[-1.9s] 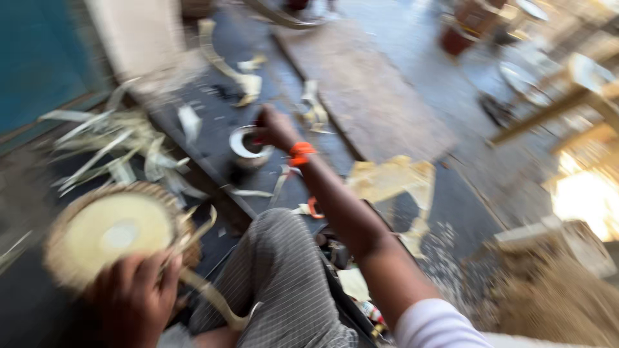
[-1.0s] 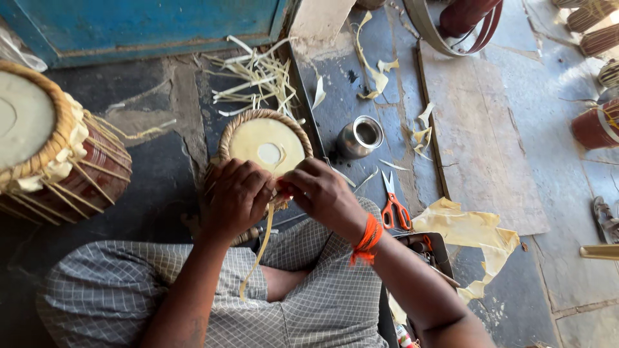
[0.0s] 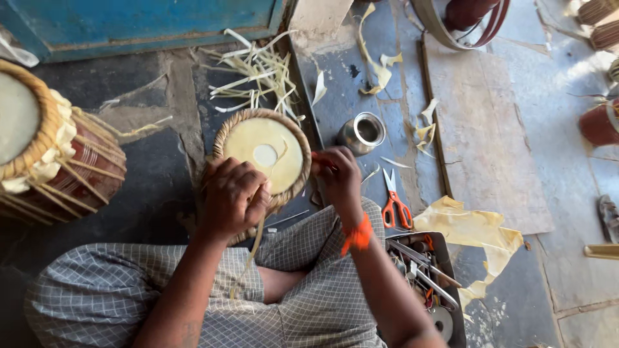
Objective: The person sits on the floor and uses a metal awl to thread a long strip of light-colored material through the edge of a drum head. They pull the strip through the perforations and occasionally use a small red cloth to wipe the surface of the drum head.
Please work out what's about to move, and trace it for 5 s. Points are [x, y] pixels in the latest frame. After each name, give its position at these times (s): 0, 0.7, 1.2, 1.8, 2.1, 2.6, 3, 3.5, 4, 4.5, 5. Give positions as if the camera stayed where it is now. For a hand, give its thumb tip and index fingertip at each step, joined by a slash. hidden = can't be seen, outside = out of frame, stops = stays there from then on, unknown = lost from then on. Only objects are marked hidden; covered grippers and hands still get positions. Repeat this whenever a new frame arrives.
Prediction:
small red cloth: [321, 162] [286, 138] [254, 116] [244, 117] [311, 161] [317, 167] [311, 156] [303, 169] [286, 200] [308, 180] [323, 160]
long pale lacing strip: [258, 235] [251, 234] [243, 236] [244, 233] [248, 234] [253, 236] [258, 236] [262, 239] [269, 236] [267, 237] [276, 235]
right hand: [317, 163]/[319, 158] [264, 124]/[262, 115] [258, 123]/[251, 113] [262, 134]/[243, 122] [306, 157]/[306, 149] [316, 178]/[312, 168] [311, 161]/[313, 150] [312, 166]/[311, 156] [285, 210]/[282, 194] [310, 188]/[305, 177] [318, 168]/[324, 160]

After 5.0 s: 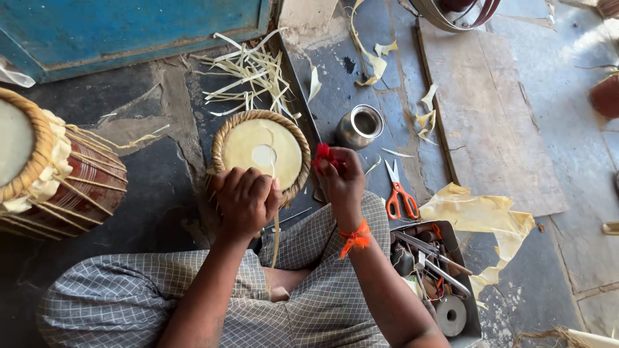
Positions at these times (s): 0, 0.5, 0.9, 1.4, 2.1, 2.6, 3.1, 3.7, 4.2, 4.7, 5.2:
small drum with braided rim: [260, 160] [262, 156] [262, 162] [265, 165] [266, 158] [263, 151] [265, 145] [267, 160] [262, 161] stops
small red cloth: [323, 155] [294, 205] [282, 121] [229, 124] [312, 116] [337, 174] [343, 172] stops
metal awl with wooden handle: [256, 233] [256, 233] [256, 233] [256, 233] [256, 233] hidden hidden [363, 218] [413, 167] [373, 170] [336, 157]
long pale lacing strip: [277, 232] [285, 228] [279, 233] [259, 228] [259, 228] [265, 207] [283, 204] [272, 241] [260, 233] [255, 229] [252, 239]
left hand: [277, 177]/[269, 184] [279, 175]/[271, 181] [280, 180]/[272, 187] [249, 183]/[210, 146] [256, 183]/[217, 142] [282, 202]/[274, 188] [285, 204]/[272, 182] [295, 217]/[279, 192] [282, 194]/[274, 196] [284, 194]/[278, 196] [289, 209]/[279, 191]
right hand: [321, 163]/[326, 155] [299, 210]/[300, 201] [287, 120]/[289, 111] [241, 127]/[230, 124] [325, 119]/[321, 111] [330, 185]/[326, 178] [255, 252]/[248, 248] [344, 225]/[342, 215] [506, 190]/[449, 174] [450, 205]/[500, 142] [407, 172]/[405, 142]

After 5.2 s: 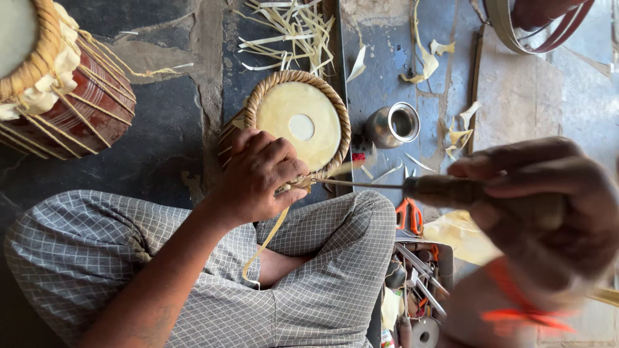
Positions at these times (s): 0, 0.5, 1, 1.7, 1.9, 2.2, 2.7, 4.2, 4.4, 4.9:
small drum with braided rim: [290, 130] [283, 128] [281, 120] [284, 126] [284, 127] [279, 116] [270, 111] [295, 130] [296, 132] [298, 137]
metal awl with wooden handle: [450, 191] [422, 211] [418, 213] [401, 228] [385, 241] [368, 241] [349, 240] [318, 243] [325, 250] [321, 253]
long pale lacing strip: [275, 228] [267, 221] [268, 205] [276, 215] [275, 220] [281, 221] [271, 216] [322, 214] [330, 219] [341, 226]
left hand: [306, 193]/[302, 172] [302, 198]/[305, 174] [301, 194]/[305, 167] [300, 195]/[305, 168] [299, 192]/[304, 166] [302, 182]/[303, 154] [300, 178]/[301, 148] [309, 181]/[317, 176] [307, 177]/[316, 166] [335, 242]/[333, 224]
right hand: [479, 210]/[498, 181] [448, 243]/[411, 202] [443, 250]/[418, 212] [416, 251]/[408, 219] [401, 258]/[385, 228] [386, 260]/[378, 227] [357, 263]/[356, 231] [322, 231]/[308, 225] [329, 240]/[316, 233] [334, 245]/[332, 232]

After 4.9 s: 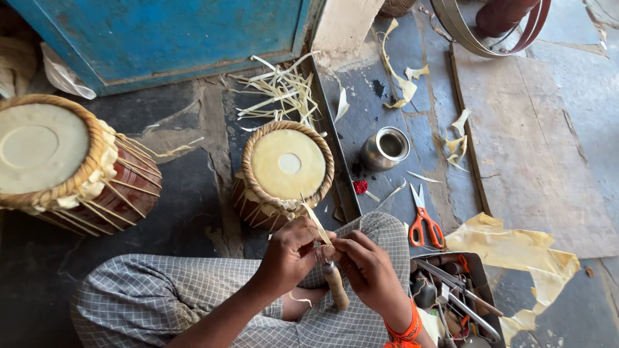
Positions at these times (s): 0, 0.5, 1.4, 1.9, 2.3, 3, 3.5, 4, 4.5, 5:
metal awl with wooden handle: [328, 267] [326, 263] [319, 267] [320, 272] [320, 272] hidden hidden [292, 246] stops
long pale lacing strip: [317, 227] [302, 245] [298, 240] [296, 247] [294, 252] [312, 250] [300, 240] [294, 246] [294, 240] [291, 234]
left hand: [334, 252]/[332, 238] [306, 209]/[298, 204] [292, 187]/[284, 193] [304, 210]/[299, 201] [295, 209]/[292, 199] [301, 213]/[297, 194] [290, 209]/[297, 189] stops
right hand: [338, 258]/[334, 246] [329, 263]/[331, 251] [308, 265]/[301, 265] [314, 268]/[302, 274] [317, 287]/[312, 272] outside/[324, 322] [301, 210]/[306, 207] [294, 224]/[313, 217] [305, 235]/[311, 231] [299, 230]/[302, 229]

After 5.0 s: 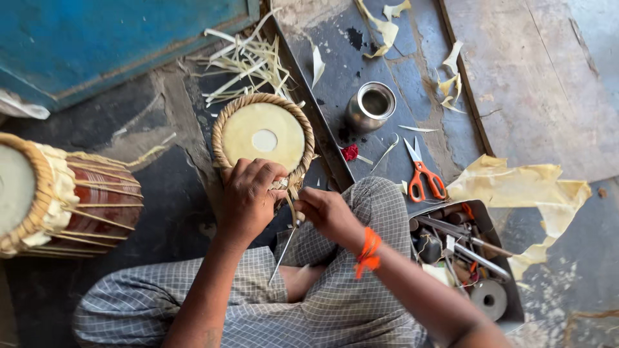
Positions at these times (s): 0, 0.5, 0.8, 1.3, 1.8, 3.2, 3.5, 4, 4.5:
small drum with braided rim: [263, 146] [267, 147] [276, 146] [273, 145] [276, 138] [264, 136] [259, 137] [273, 137] [271, 147]
metal awl with wooden handle: [294, 230] [290, 231] [337, 208] [418, 99] [459, 51] [248, 39] [236, 76] [280, 104] [270, 115]
long pale lacing strip: [292, 213] [300, 227] [300, 227] [300, 227] [300, 227] [300, 227] [300, 227] [300, 227] [290, 207]
left hand: [286, 186]/[286, 168] [271, 190]/[272, 160] [265, 179]/[261, 152] [265, 180]/[261, 157] [267, 175]/[265, 153] [267, 153]/[268, 131] [269, 150]/[268, 131] [272, 157]/[271, 141] [292, 211]/[270, 179]
right hand: [301, 205]/[304, 203] [300, 212]/[300, 194] [342, 209]/[344, 194] [421, 99]/[433, 81] [469, 56]/[499, 27] outside [224, 53]/[243, 68] [275, 49]/[282, 68] [306, 221]/[302, 214]

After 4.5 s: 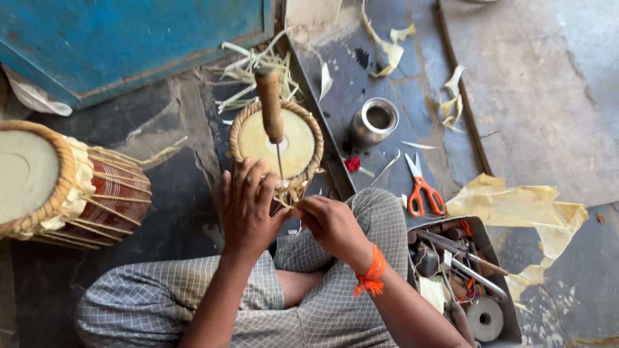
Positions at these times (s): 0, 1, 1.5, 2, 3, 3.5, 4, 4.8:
long pale lacing strip: [288, 206] [290, 216] [275, 210] [277, 225] [276, 215] [281, 217] [327, 189] [295, 214]
left hand: [290, 209]/[272, 177] [279, 195]/[272, 170] [272, 221]/[272, 225] [291, 237]/[296, 226] [276, 206]/[277, 202] [280, 205]/[281, 203] [328, 182]/[329, 176] [287, 209]/[284, 205]
right hand: [302, 219]/[299, 211] [295, 237]/[285, 247] [294, 251]/[288, 260] [299, 254]/[298, 245] [345, 211]/[344, 206] [342, 211]/[341, 206] [364, 203]/[366, 201] [311, 168]/[315, 166]

